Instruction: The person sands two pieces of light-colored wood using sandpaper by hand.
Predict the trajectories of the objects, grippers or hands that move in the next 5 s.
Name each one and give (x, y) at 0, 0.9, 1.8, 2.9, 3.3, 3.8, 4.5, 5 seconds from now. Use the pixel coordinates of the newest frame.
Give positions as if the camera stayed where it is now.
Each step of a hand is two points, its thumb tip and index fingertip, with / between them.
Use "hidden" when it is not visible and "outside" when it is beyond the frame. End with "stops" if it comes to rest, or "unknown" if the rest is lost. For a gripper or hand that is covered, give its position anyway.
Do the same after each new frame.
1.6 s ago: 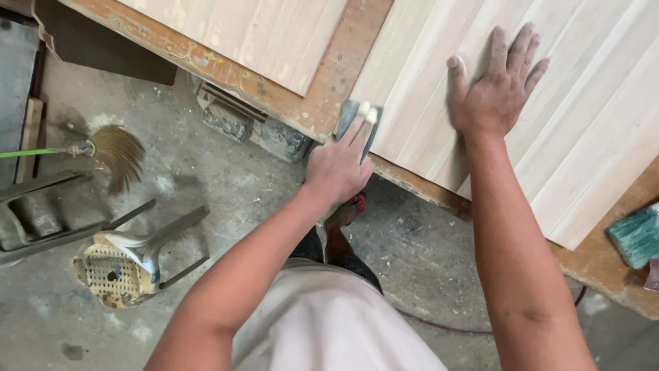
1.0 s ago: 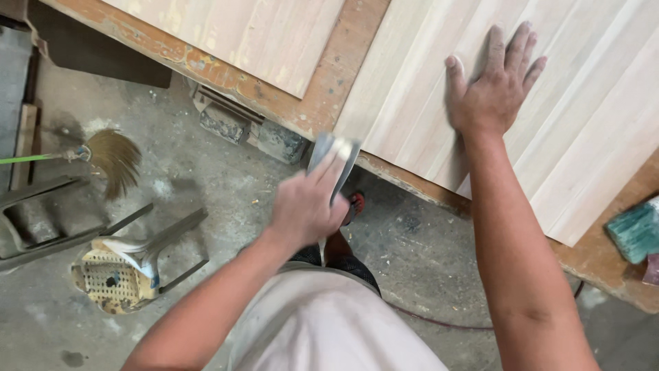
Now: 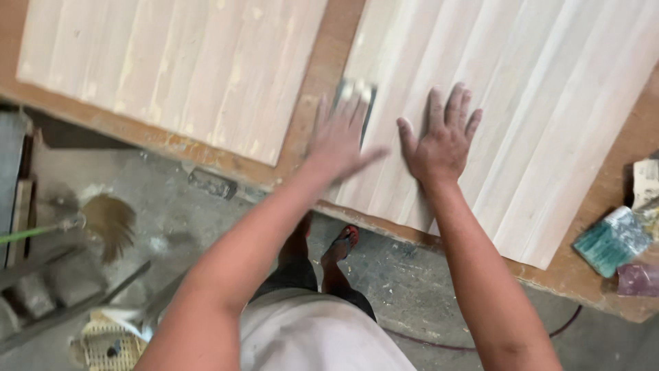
folded gray sandpaper: (354, 109) (374, 25) (386, 1) outside (333, 191) (349, 108) (358, 40) (345, 72)
left hand: (396, 154)/(367, 100) (422, 81)/(389, 22) (429, 65)/outside (431, 58)/(400, 1) (326, 211)/(341, 180) (326, 180)/(312, 144) (319, 165)/(316, 153) (319, 168)/(313, 162)
right hand: (397, 120)/(435, 90) (397, 114)/(436, 83) (402, 113)/(438, 80) (401, 114)/(436, 83) (379, 161)/(407, 112) (342, 137)/(345, 92) (326, 56)/(353, 27) (320, 71)/(344, 41)

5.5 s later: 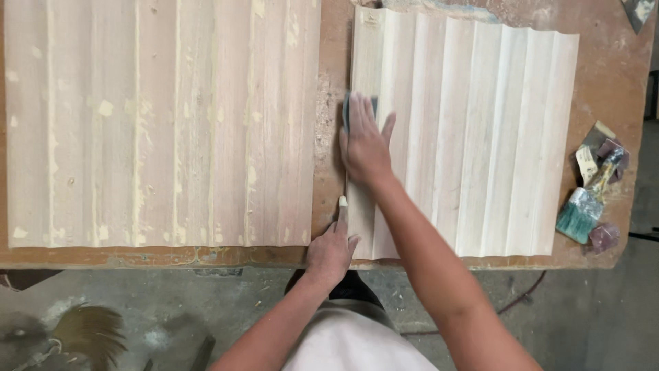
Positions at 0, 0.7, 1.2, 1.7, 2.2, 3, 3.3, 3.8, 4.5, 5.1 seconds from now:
folded gray sandpaper: (360, 115) (358, 147) (368, 106) (373, 40) (367, 37) (368, 12) (368, 9) (370, 41) (366, 25) (367, 40)
left hand: (358, 232)/(345, 226) (357, 235)/(344, 210) (370, 249)/(371, 226) (413, 256)/(402, 210) (412, 252)/(402, 212) (413, 249)/(403, 210) stops
right hand: (341, 133)/(350, 100) (334, 152)/(351, 121) (343, 118)/(358, 88) (343, 58)/(365, 27) (343, 50)/(360, 19) (345, 30)/outside (346, 34)/outside (348, 55)/(361, 22) (344, 38)/(358, 8) (345, 47)/(360, 15)

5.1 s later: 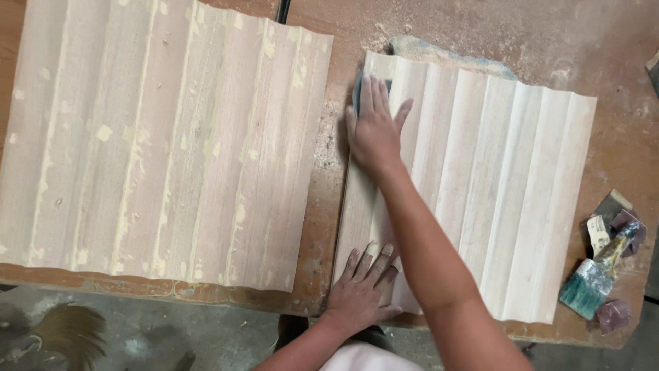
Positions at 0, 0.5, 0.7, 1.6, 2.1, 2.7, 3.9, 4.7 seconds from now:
folded gray sandpaper: (372, 95) (380, 60) (372, 113) (384, 59) (379, 80) (376, 86) (382, 75) (397, 121)
left hand: (401, 308)/(397, 262) (400, 308)/(398, 260) (400, 308)/(398, 260) (397, 307)/(400, 261) (400, 307)/(400, 259) (400, 305)/(400, 260) (401, 307)/(402, 256) (351, 303)/(335, 264)
right hand: (348, 100)/(367, 69) (353, 80)/(373, 51) (344, 119)/(367, 88) (351, 74)/(381, 48) (352, 86)/(377, 61) (350, 88)/(374, 63) (365, 95)/(372, 60) (422, 160)/(387, 129)

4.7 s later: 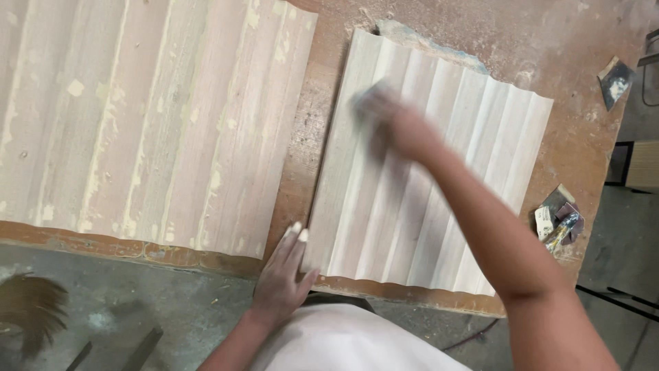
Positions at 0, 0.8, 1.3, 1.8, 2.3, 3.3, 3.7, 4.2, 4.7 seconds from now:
folded gray sandpaper: (372, 103) outside (502, 333) (495, 275) (500, 225) (540, 131) (516, 200) (525, 151) (533, 116)
left hand: (318, 271)/(306, 234) (415, 310)/(438, 269) (488, 322)/(508, 287) (508, 136)/(490, 99) (497, 133)/(476, 99) (495, 133)/(477, 99) (498, 131)/(478, 97) (488, 131)/(480, 96) (490, 130)/(481, 95)
right hand: (392, 143)/(362, 110) outside (492, 345)/(506, 320) (456, 296)/(494, 263) (460, 241)/(499, 210) (494, 149)/(532, 121) (481, 212)/(512, 180) (490, 168)/(517, 139) (495, 133)/(526, 105)

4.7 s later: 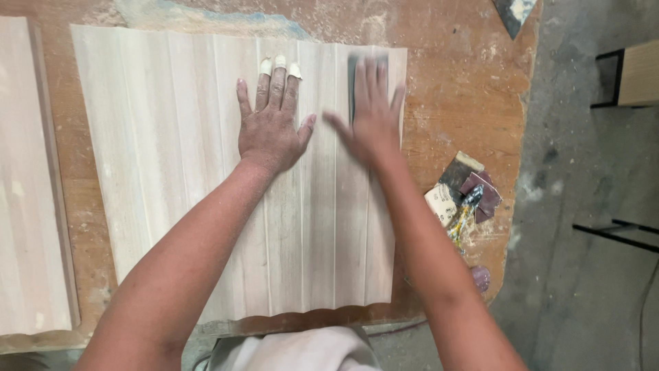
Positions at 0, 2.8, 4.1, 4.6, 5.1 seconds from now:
folded gray sandpaper: (368, 80) (388, 337) (363, 304) (365, 298) (358, 291)
left hand: (315, 112)/(293, 67) (366, 245)/(385, 191) unknown
right hand: (322, 116)/(362, 66) (378, 367)/(386, 333) (321, 334)/(361, 290) (323, 331)/(362, 286) (321, 333)/(351, 281)

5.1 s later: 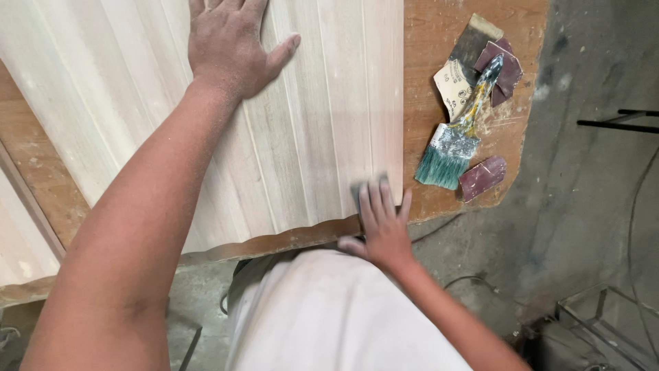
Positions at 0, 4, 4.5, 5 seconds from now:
folded gray sandpaper: (371, 198) hidden (335, 199) hidden
left hand: (298, 38)/outside (268, 47)/(235, 37) unknown
right hand: (338, 245)/(363, 188) (265, 58)/(299, 1) (298, 242)/(325, 189) unknown

